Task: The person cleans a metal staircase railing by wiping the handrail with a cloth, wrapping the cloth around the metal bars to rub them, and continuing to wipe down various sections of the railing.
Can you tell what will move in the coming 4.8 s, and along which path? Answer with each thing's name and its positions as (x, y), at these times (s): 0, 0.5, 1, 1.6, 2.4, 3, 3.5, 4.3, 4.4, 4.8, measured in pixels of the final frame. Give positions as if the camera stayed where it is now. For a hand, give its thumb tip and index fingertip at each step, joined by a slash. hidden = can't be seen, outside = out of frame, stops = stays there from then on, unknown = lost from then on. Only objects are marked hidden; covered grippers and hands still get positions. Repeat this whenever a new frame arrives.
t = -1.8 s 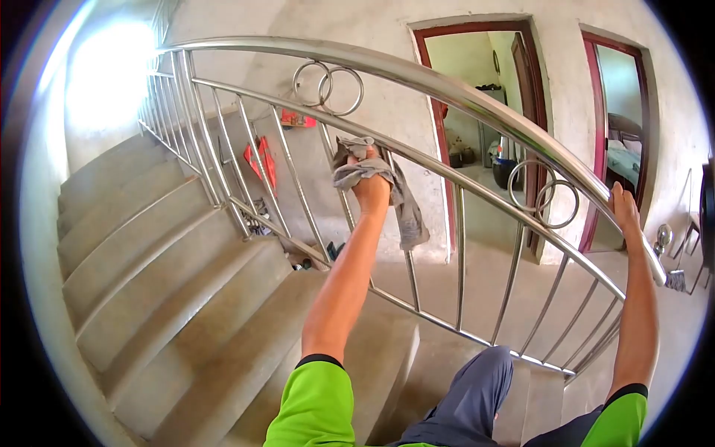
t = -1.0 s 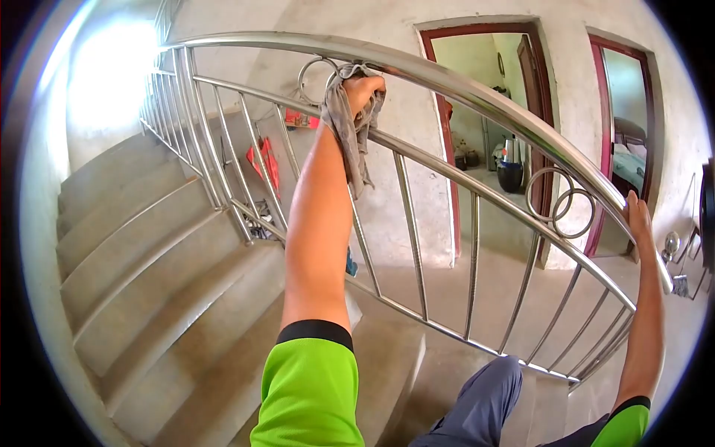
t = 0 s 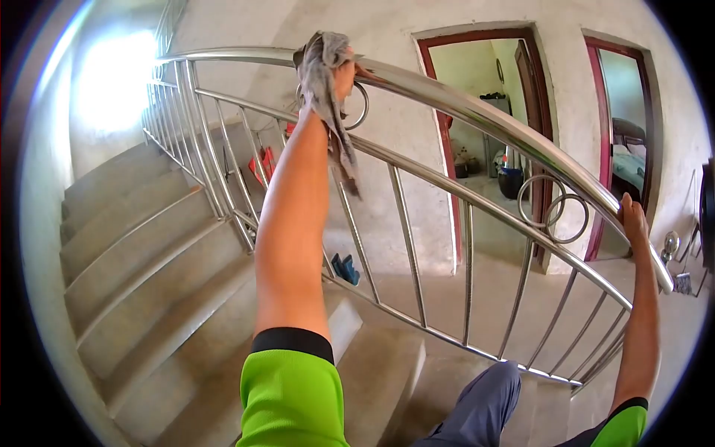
gray cleaning cloth: (321, 80) (444, 99) (481, 138) (415, 165) (480, 215) (374, 225) (399, 213) (449, 254) (449, 257) (448, 279)
left hand: (352, 52)/(346, 46) (430, 78)/(434, 76) (488, 145)/(489, 110) (408, 158)/(400, 140) (482, 217)/(481, 184) (340, 155)/(345, 155) (424, 175)/(408, 170) (442, 173)/(461, 178) (465, 185)/(463, 191) (481, 245)/(480, 257)

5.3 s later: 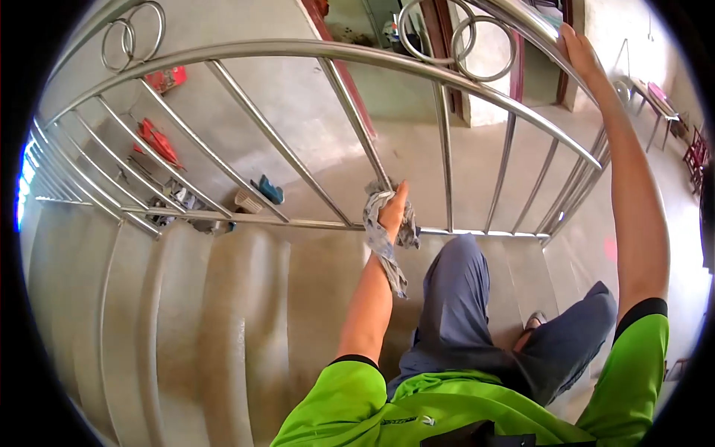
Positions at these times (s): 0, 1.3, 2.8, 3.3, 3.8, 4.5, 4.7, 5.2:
gray cleaning cloth: (378, 226) (336, 248) (355, 256) (322, 225) (366, 235) (433, 248) (452, 241) (435, 241)
left hand: (402, 182)/(404, 202) (345, 231)/(339, 222) (333, 245)/(336, 239) (339, 234)/(329, 226) (390, 226)/(383, 217) (432, 242)/(428, 239) (452, 245)/(450, 240) (437, 232)/(431, 224)

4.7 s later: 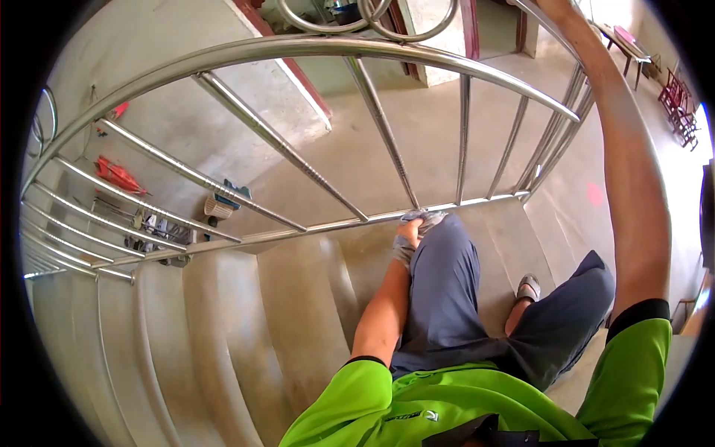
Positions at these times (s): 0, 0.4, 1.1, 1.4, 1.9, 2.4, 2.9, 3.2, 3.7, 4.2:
gray cleaning cloth: (421, 221) (401, 227) (352, 117) (370, 129) (354, 176) (393, 215) (388, 213) (333, 166) (308, 83) (453, 192)
left hand: (423, 225)/(420, 220) (402, 218)/(393, 210) (341, 102)/(330, 74) (374, 119)/(371, 96) (395, 96)/(386, 89) (419, 201)/(413, 191) (391, 197)/(394, 187) (316, 133)/(299, 104) (353, 107)/(358, 73) (496, 236)/(514, 206)
right hand: outside outside outside outside outside outside outside outside outside (539, 183)/(500, 166)

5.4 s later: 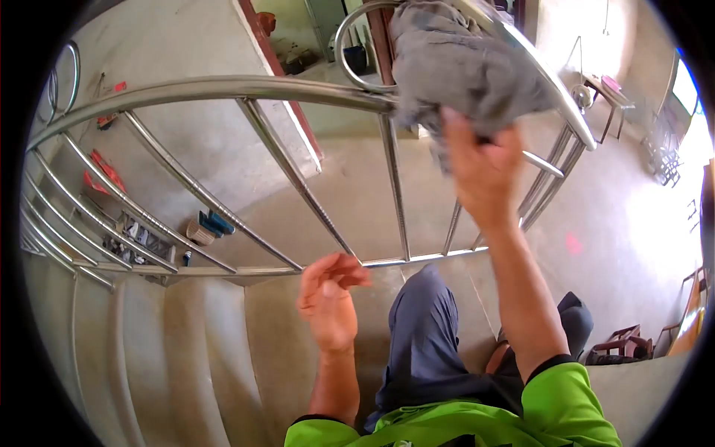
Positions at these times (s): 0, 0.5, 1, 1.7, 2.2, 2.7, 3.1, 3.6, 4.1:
gray cleaning cloth: (464, 69) (465, 85) (503, 122) (538, 156) (586, 111) (579, 119) (578, 101) (575, 173) (556, 177)
left hand: (329, 289)/(335, 256) outside unknown
right hand: (434, 143)/(441, 116) (477, 129)/(483, 88) (492, 137)/(498, 108) (552, 150)/(542, 144) (588, 109)/(587, 96) (586, 120)/(588, 114) (577, 102)/(587, 95) (580, 166)/(583, 168) (558, 167)/(564, 168)

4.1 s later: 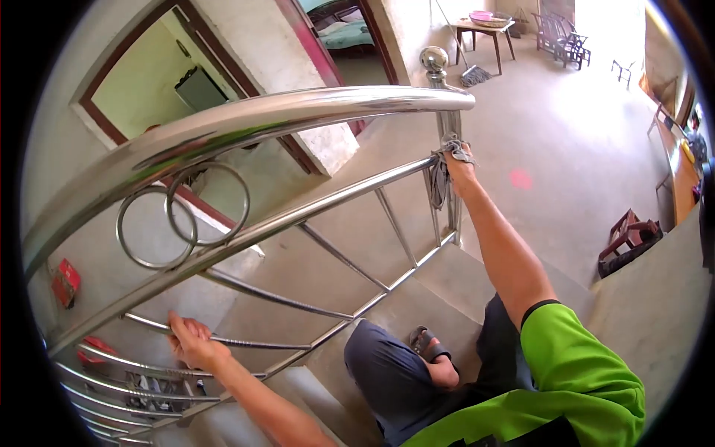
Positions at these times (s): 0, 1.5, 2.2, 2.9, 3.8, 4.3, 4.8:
gray cleaning cloth: (447, 160) (445, 164) (433, 176) (353, 218) (403, 169) (446, 172) (417, 191)
right hand: (441, 150)/(451, 144) (446, 160)/(453, 153) (441, 156)/(435, 162) (358, 219)/(360, 197) (396, 169)/(397, 143) (441, 166)/(449, 167) (426, 173)/(421, 179)

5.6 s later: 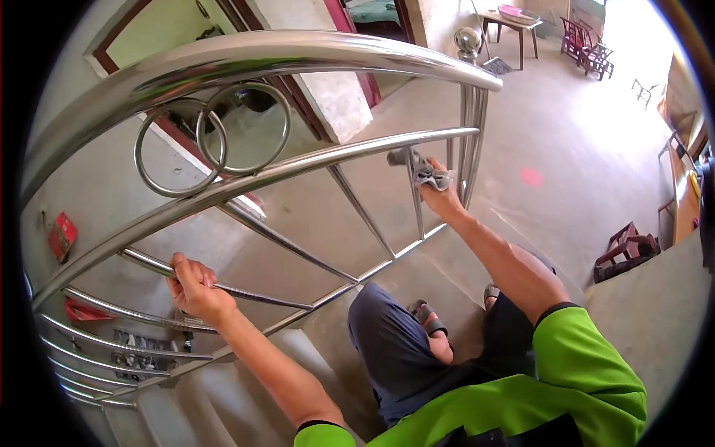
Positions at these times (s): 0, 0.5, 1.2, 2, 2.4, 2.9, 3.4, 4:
gray cleaning cloth: (422, 170) (411, 209) (382, 228) (410, 240) (411, 253) (417, 209) (409, 148) (509, 89)
right hand: (418, 180)/(420, 170) (411, 192)/(409, 195) (379, 241)/(381, 219) (408, 238)/(411, 232) (403, 248)/(402, 252) (422, 202)/(419, 199) (417, 160)/(409, 131) (505, 92)/(501, 84)

